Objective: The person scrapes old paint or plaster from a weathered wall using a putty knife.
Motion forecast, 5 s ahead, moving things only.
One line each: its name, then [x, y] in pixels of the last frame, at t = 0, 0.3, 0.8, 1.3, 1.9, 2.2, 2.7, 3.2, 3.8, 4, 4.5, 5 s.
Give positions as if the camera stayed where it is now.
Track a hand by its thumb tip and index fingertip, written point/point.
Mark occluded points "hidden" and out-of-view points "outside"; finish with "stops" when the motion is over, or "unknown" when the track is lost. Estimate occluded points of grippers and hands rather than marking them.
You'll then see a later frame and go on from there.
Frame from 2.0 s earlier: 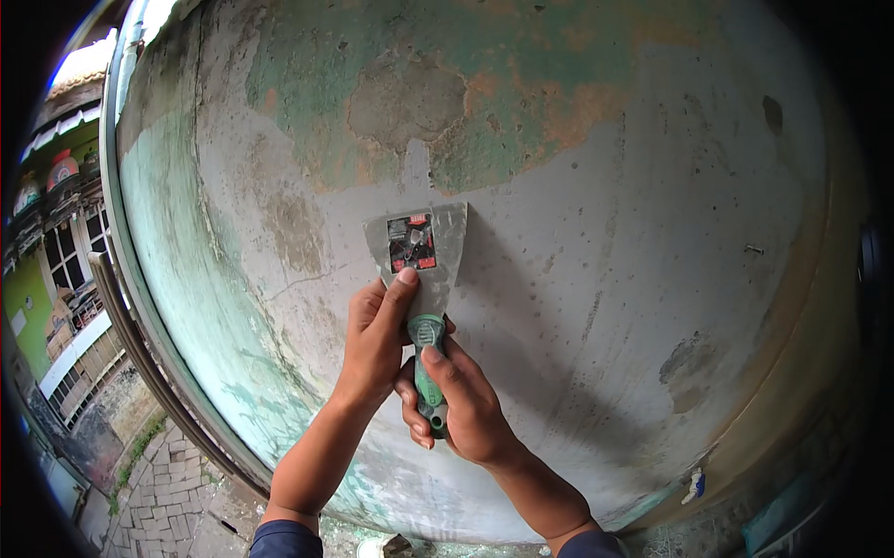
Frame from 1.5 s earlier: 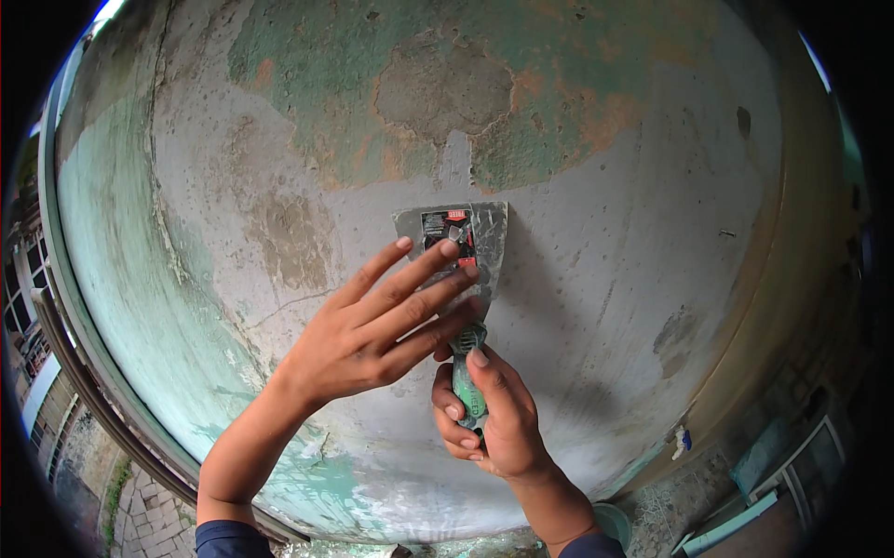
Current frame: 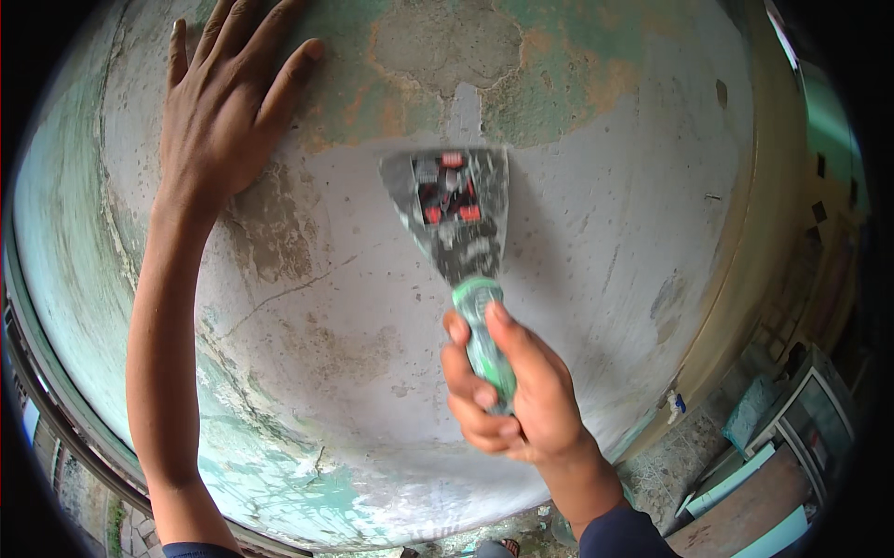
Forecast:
green-handled putty knife: [472, 275] [464, 275] [465, 294] [478, 291] [478, 271] [465, 274] [462, 283] [470, 271] [477, 260] [482, 271] [464, 241] [457, 231]
right hand: [501, 291]/[457, 338] [488, 302]/[437, 347] [499, 321]/[450, 371] [515, 317]/[464, 364] [520, 292]/[467, 340] [505, 300]/[450, 353] [502, 306]/[446, 355] [502, 296]/[458, 340] [514, 281]/[469, 330] [517, 280]/[466, 328] [506, 261]/[453, 310] [497, 252]/[438, 303]

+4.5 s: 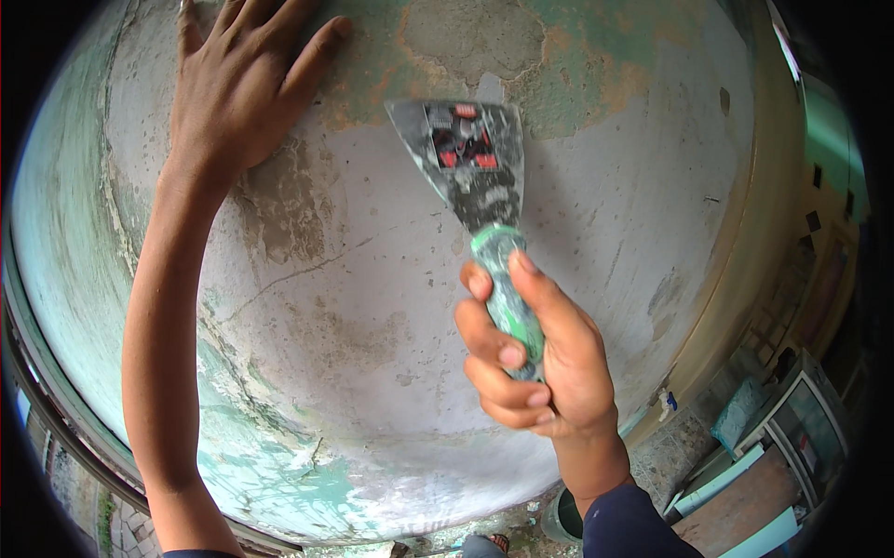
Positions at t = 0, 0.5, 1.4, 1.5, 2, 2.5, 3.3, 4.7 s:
green-handled putty knife: [492, 225] [486, 215] [501, 226] [483, 195] [474, 205] [489, 227] [496, 198] [498, 218]
right hand: [531, 246]/[479, 292] [522, 238]/[464, 285] [534, 242]/[481, 286] [514, 222]/[464, 257] [508, 222]/[454, 268] [528, 244]/[476, 293] [530, 215]/[480, 264] [533, 243]/[488, 283]

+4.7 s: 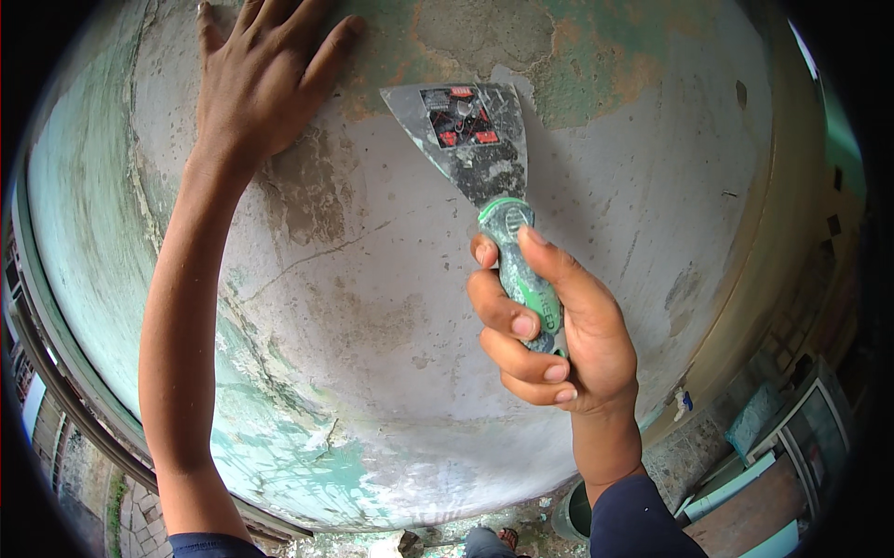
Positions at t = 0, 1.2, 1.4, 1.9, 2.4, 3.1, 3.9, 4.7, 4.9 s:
green-handled putty knife: [501, 199] [530, 158] [531, 251] [615, 313] [565, 300] [522, 256] [530, 257] [533, 258] [534, 226]
right hand: [535, 224]/[492, 261] [560, 192]/[516, 225] [560, 288]/[512, 323] [643, 333]/[621, 320] [603, 342]/[561, 317] [551, 314]/[485, 282] [563, 287]/[482, 276] [572, 290]/[488, 273] [571, 273]/[488, 252]

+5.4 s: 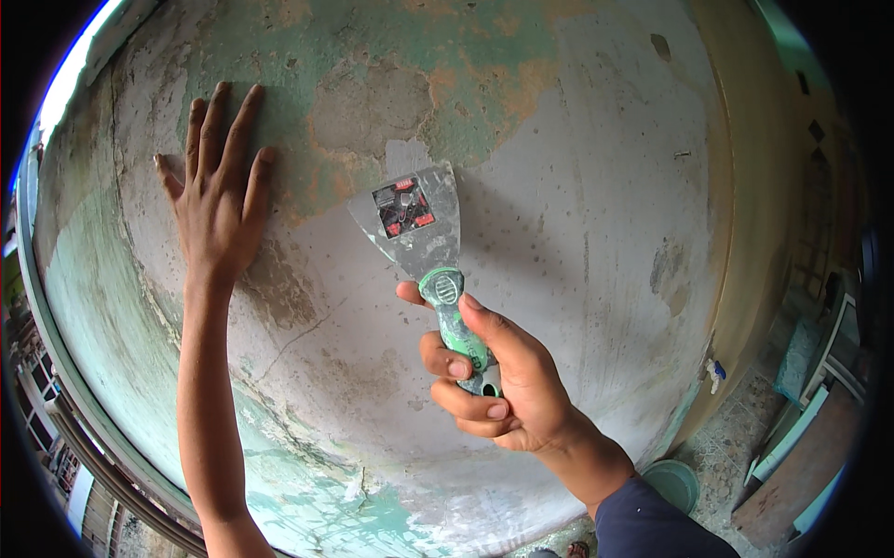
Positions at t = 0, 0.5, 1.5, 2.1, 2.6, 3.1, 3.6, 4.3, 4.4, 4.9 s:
green-handled putty knife: [437, 269] [443, 268] [451, 285] [435, 276] [431, 277] [433, 254] [436, 283] [445, 199] [439, 242] [427, 240]
right hand: [476, 298]/[409, 297] [478, 290]/[409, 295] [491, 310]/[426, 312] [478, 290]/[405, 294] [478, 299]/[402, 304] [468, 271]/[400, 276] [482, 304]/[405, 306] [481, 219]/[416, 223] [483, 262]/[405, 267] [459, 257]/[393, 259]

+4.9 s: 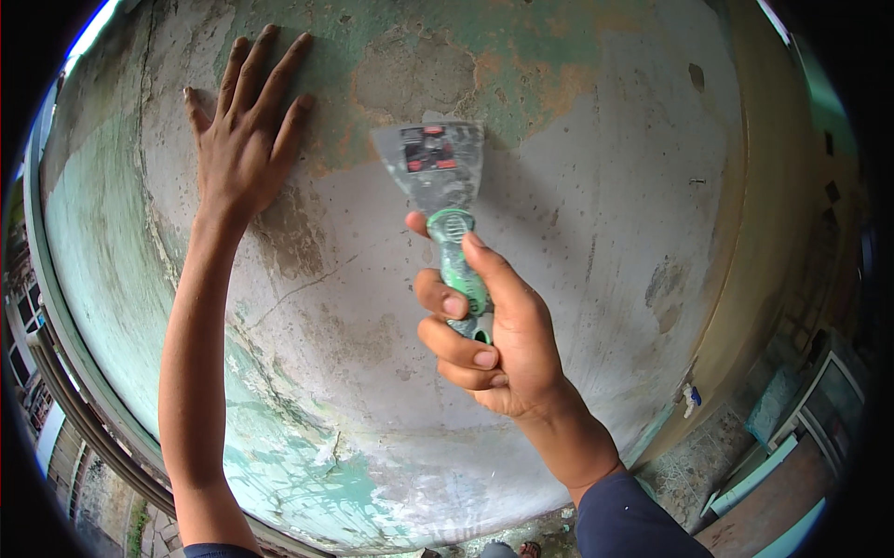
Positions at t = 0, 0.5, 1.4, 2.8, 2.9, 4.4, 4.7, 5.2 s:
green-handled putty knife: [448, 212] [448, 229] [444, 202] [514, 298] [525, 339] [535, 458] [514, 327] [481, 269]
right hand: [477, 233]/[411, 225] [481, 253]/[416, 242] [472, 224]/[410, 215] [546, 304]/[476, 285] [554, 361]/[495, 342] [528, 505]/[526, 491] [527, 378]/[491, 369] [502, 305]/[460, 308]

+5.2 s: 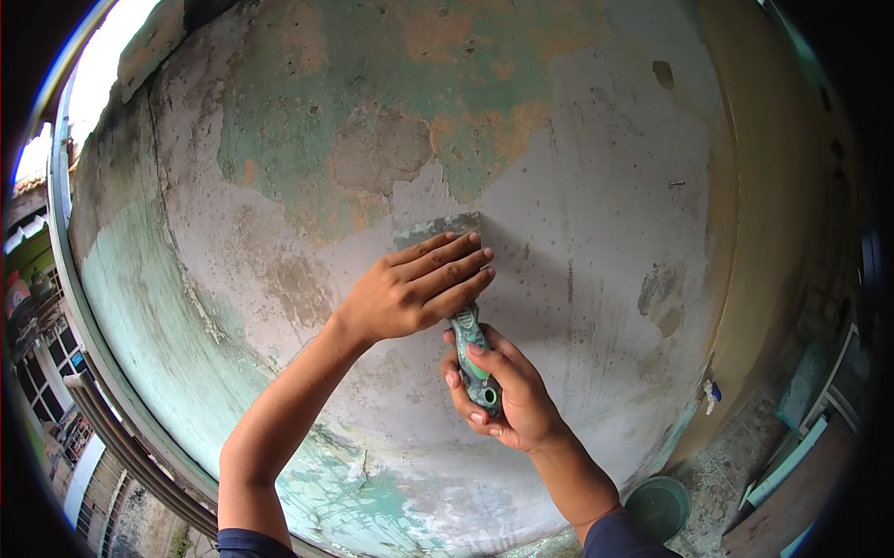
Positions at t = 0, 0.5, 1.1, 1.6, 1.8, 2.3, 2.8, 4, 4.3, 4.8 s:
green-handled putty knife: [461, 307] [458, 314] [455, 276] [446, 321] [450, 306] [438, 294] [448, 294] [453, 293] [463, 278] [467, 254]
left hand: [461, 293]/[489, 270] [463, 295]/[483, 278] [459, 263]/[481, 240] [454, 306]/[477, 286] [457, 296]/[481, 273] [449, 267]/[472, 244] [454, 277]/[476, 253] [461, 273]/[486, 241] [465, 270]/[489, 230] [468, 247]/[491, 208]
right hand: [475, 339]/[446, 341] [481, 350]/[445, 353] [469, 307]/[435, 310] [465, 357]/[431, 357] [469, 343]/[433, 344] [452, 328]/[421, 327] [459, 324]/[424, 325] [469, 318]/[430, 319] [480, 302]/[443, 309] [486, 279]/[444, 294]

